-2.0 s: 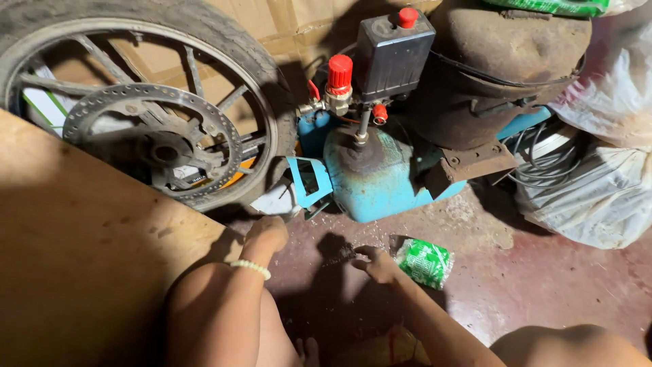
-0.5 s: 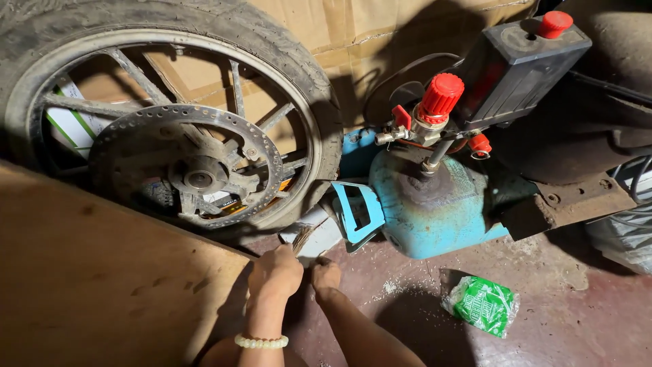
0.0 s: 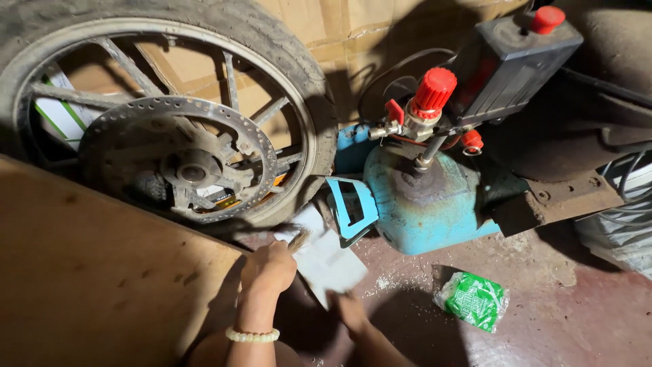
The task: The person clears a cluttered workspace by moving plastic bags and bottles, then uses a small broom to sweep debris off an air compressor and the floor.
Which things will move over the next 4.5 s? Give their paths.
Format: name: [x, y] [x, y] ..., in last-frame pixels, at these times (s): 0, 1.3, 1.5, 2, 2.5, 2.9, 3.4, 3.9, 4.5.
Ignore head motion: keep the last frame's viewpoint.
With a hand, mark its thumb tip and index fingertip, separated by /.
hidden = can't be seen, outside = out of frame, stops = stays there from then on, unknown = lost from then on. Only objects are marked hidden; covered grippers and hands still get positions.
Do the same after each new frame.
small stick hand broom: [296, 243] [304, 225] [288, 226] [337, 291] [434, 348] [335, 327] [331, 265] [321, 261] [352, 274]
white slotted cardboard piece: [328, 260] [394, 286] [394, 286] [484, 350] outside stops
green cigarette pack: hidden hidden [334, 245] [423, 285] [437, 289] stops
left hand: [283, 251]/[282, 252] [289, 247]/[292, 245] [287, 247]/[288, 249] [315, 299]/[317, 301] outside [367, 324]/[363, 330] [316, 287]/[315, 289] [324, 273]/[320, 254] [349, 310]/[349, 296]
right hand: [336, 292]/[329, 290] [327, 241]/[329, 225] [332, 272]/[332, 254] [398, 326]/[409, 314] outside/[463, 332] outside/[438, 318] [423, 357]/[404, 291] [424, 357]/[410, 301] [445, 341]/[432, 300]

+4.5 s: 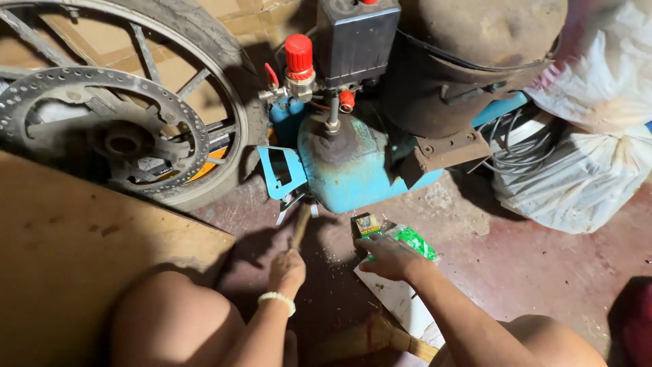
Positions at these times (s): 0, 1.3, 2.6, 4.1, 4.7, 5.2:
small stick hand broom: [301, 227] [362, 300] [378, 234] [317, 257] [220, 215] [284, 203]
tangled white strip: [295, 208] [396, 244] [396, 244] [384, 223] [389, 281] [409, 278]
left hand: [297, 256]/[298, 246] [358, 333]/[353, 329] [367, 267]/[368, 264] [287, 280]/[289, 264] [241, 236]/[241, 236] [281, 211]/[284, 204]
right hand: [362, 269]/[358, 240] [418, 255]/[408, 233] [416, 260]/[406, 236] [368, 250]/[377, 223] [384, 262]/[381, 244] [337, 283]/[323, 264]

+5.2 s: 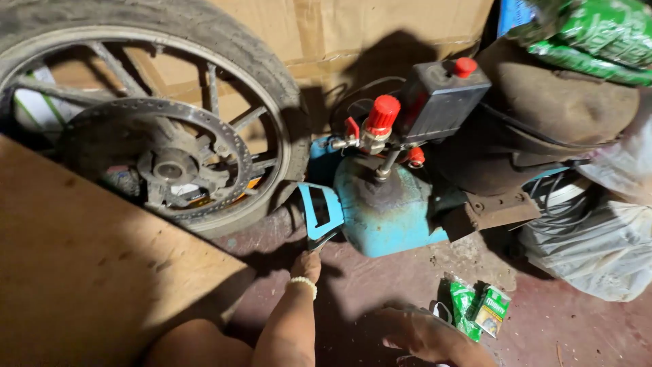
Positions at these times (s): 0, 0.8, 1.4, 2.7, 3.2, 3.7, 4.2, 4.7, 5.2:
small stick hand broom: [315, 247] [379, 305] [386, 297] [484, 337] [466, 311] [355, 314] [287, 279] [269, 246] [309, 265]
crumpled green plastic wrapper: [464, 308] [464, 308] [464, 308] [500, 363] [507, 354] stops
green cigarette pack: [492, 310] [492, 310] [492, 310] [533, 357] outside stops
left hand: [313, 255]/[314, 247] [361, 345]/[359, 344] [375, 325]/[374, 332] [438, 333]/[437, 323] [415, 340]/[413, 330] [331, 339]/[331, 335] [280, 321]/[278, 313] [304, 267]/[302, 259] [292, 284]/[293, 277]
right hand: [385, 342]/[368, 319] [433, 323]/[426, 299] [455, 329]/[446, 300] [461, 340]/[446, 306] [456, 325]/[442, 297] [445, 315]/[432, 288] [411, 310]/[405, 279] [366, 328]/[356, 297] [369, 315]/[363, 287]

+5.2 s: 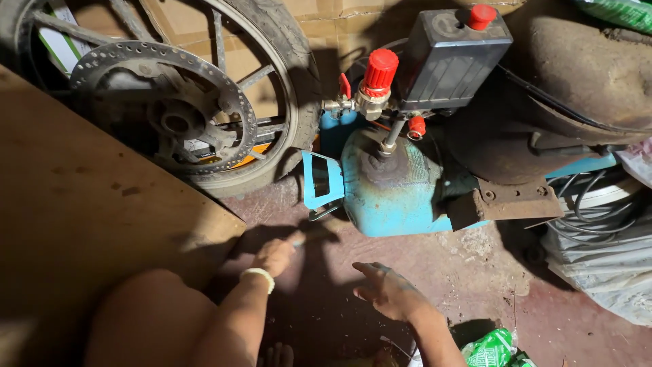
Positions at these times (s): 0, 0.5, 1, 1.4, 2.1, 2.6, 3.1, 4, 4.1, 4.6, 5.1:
small stick hand broom: [309, 236] [316, 233] [322, 229] [331, 259] [368, 285] [366, 315] [431, 277] [521, 325] [521, 315] [511, 298] [550, 322]
small brown tape roll: hidden hidden hidden hidden hidden hidden hidden [590, 363] outside stops
left hand: [289, 253]/[291, 247] [303, 215]/[302, 218] [297, 244]/[297, 249] [314, 285]/[318, 270] [347, 330]/[346, 330] outside [397, 322]/[398, 315] [482, 317]/[475, 309] [471, 316]/[467, 306] [481, 325]/[481, 305] [524, 339]/[521, 332]
right hand: [355, 292]/[354, 264] [358, 296]/[358, 262] [336, 270]/[332, 228] [359, 289]/[357, 239] [432, 268]/[431, 233] [419, 291]/[415, 257] [443, 301]/[442, 265] [491, 300]/[492, 268] [498, 308]/[500, 274] [508, 320]/[505, 283] [524, 324]/[517, 280]

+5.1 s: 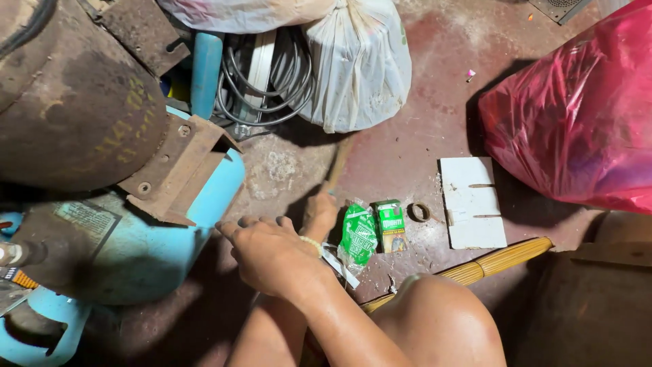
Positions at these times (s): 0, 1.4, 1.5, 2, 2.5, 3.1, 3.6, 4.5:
small stick hand broom: [337, 167] [285, 310] [289, 294] [224, 250] [210, 262] [280, 201] [300, 179] [259, 158]
left hand: [335, 199]/[334, 193] [273, 347]/[267, 326] [277, 324]/[272, 311] [230, 277]/[234, 272] [221, 281]/[227, 276] [287, 256]/[285, 245] [288, 217]/[284, 204] [254, 188]/[255, 178]
right hand: [251, 261]/[223, 229] [256, 262]/[238, 231] [254, 265]/[236, 234] [255, 264]/[241, 233] [252, 263]/[234, 233] [250, 268]/[238, 242] [259, 256]/[238, 223] [249, 248]/[229, 217]

